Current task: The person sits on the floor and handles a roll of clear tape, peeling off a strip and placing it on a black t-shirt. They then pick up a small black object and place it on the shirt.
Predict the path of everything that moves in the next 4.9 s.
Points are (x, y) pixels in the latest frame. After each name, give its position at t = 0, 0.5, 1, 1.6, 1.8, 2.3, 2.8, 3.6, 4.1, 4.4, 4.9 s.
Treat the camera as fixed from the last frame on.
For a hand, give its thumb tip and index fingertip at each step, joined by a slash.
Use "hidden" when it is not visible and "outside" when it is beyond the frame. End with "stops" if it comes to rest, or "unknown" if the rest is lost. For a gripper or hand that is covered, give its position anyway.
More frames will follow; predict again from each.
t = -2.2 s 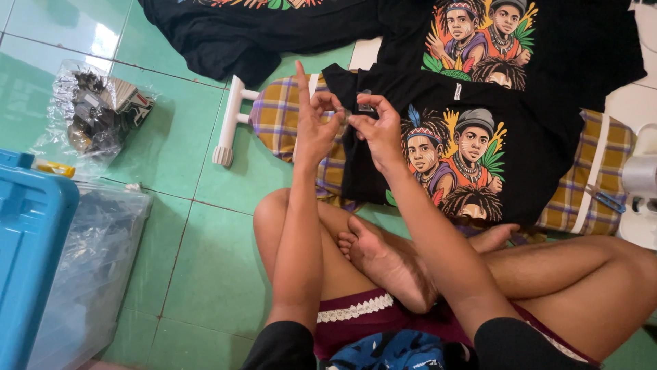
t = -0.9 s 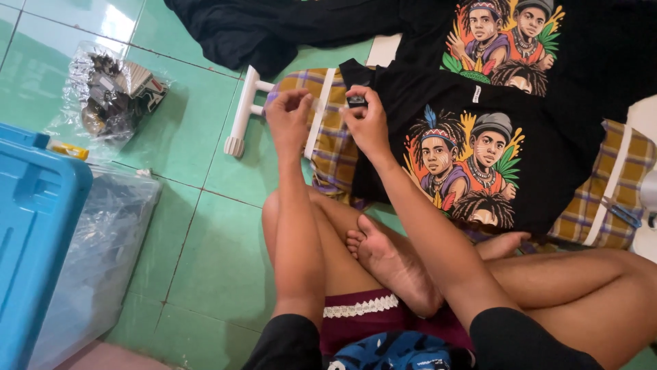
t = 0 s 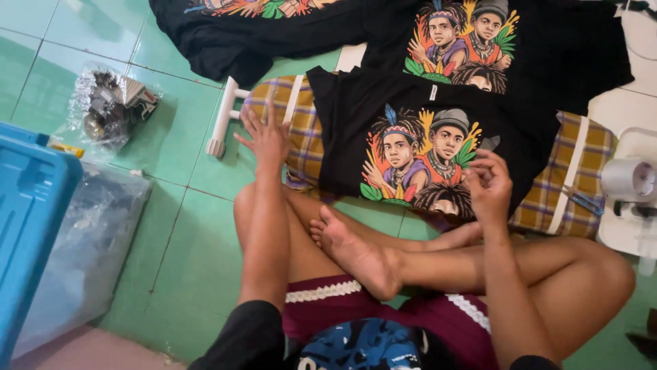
strip of clear tape: (489, 145) (477, 151) (473, 147) (432, 164) (432, 161) (432, 160) (436, 161) (433, 161) (436, 156) (431, 159) (432, 160)
left hand: (287, 125)/(270, 101) (261, 121)/(246, 106) (296, 114)/(284, 93) (432, 163)/(427, 144) (430, 159)/(426, 147) (433, 160)/(431, 153) (426, 156)/(424, 154) (416, 154)/(415, 155) (422, 149)/(419, 150) (429, 161)/(424, 151) (432, 162)/(428, 162)
right hand: (470, 170)/(473, 164) (462, 170)/(464, 165) (457, 168)/(488, 139) (435, 177)/(445, 148) (434, 177)/(442, 150) (440, 169)/(439, 161) (448, 162)/(448, 161) (445, 160)/(449, 161) (444, 158)/(458, 149) (433, 163)/(446, 153) (438, 165)/(445, 164)

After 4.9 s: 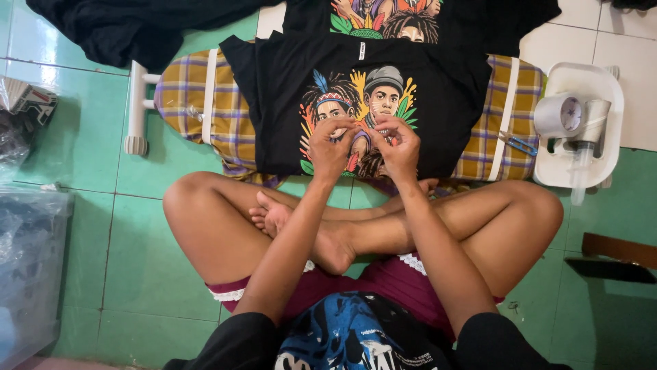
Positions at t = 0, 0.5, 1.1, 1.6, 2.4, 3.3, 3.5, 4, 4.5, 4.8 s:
blue-handled thread snips: (518, 143) (518, 143) (518, 143) (518, 143) (518, 143) (514, 139) (513, 138) (507, 121) (379, 123) (376, 124)
left hand: (361, 127)/(357, 127) (364, 132)/(359, 129) (363, 129)/(357, 120) (355, 127)/(340, 117) (364, 131)/(348, 111) (358, 138)/(336, 95) (363, 133)/(348, 117) (357, 133)/(358, 119) (360, 138)/(357, 124) (359, 137)/(358, 119)
right hand: (368, 129)/(375, 127) (363, 134)/(365, 131) (363, 134)/(365, 135) (356, 137)/(360, 138) (368, 133)/(380, 107) (461, 141)/(464, 114) (519, 144)/(514, 130) (501, 123)/(506, 113) (382, 120)/(378, 116) (374, 118)/(373, 122)

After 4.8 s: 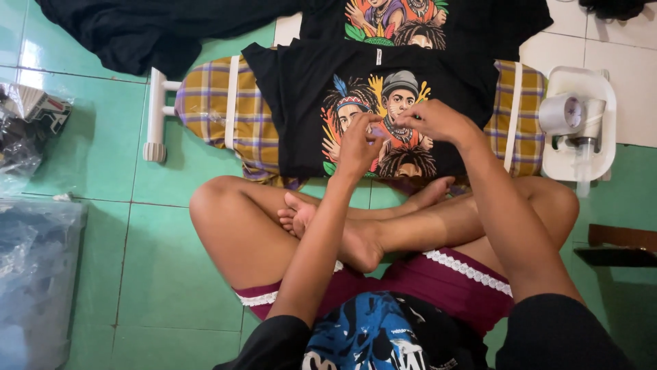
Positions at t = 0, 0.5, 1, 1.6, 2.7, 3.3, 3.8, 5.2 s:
strip of clear tape: (379, 131) (378, 133) (380, 133) (383, 142) (409, 152) (427, 141) (424, 143) (408, 137)
blue-handled thread snips: (403, 123) (397, 120) (390, 124) (492, 125) (537, 153) stops
left hand: (381, 138)/(381, 120) (382, 140)/(382, 120) (383, 142)/(386, 122) (385, 148)/(373, 100) (418, 179)/(410, 120) (403, 165)/(408, 123) (225, 98)/(224, 78) (348, 136)/(342, 94)
right hand: (397, 119)/(393, 123) (392, 121)/(392, 126) (388, 123)/(390, 131) (488, 129)/(488, 122) (412, 148)/(412, 133) (430, 137)/(434, 132) (424, 137)/(428, 136) (411, 136)/(413, 132)

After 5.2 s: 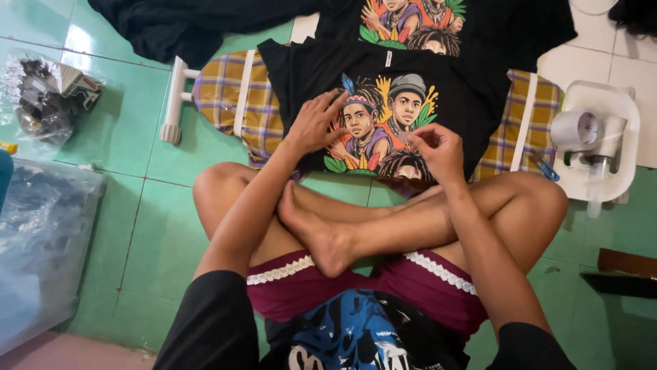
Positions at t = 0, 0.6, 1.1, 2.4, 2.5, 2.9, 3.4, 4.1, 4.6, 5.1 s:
strip of clear tape: (406, 138) (405, 133) (406, 135) (361, 126) (362, 120) (349, 130) (354, 130) (377, 71) (419, 66) (476, 68)
left hand: (350, 133)/(347, 92) (355, 113)/(350, 110) (281, 75)/(298, 90) (321, 127)/(308, 98) stops
right hand: (409, 137)/(411, 133) (409, 132)/(411, 128) (409, 134)/(412, 129) (362, 127)/(363, 127) (364, 121)/(364, 121) (350, 131)/(352, 130) (355, 132)/(357, 127) (353, 119)/(370, 80) (359, 119)/(398, 75) (390, 104)/(455, 69)

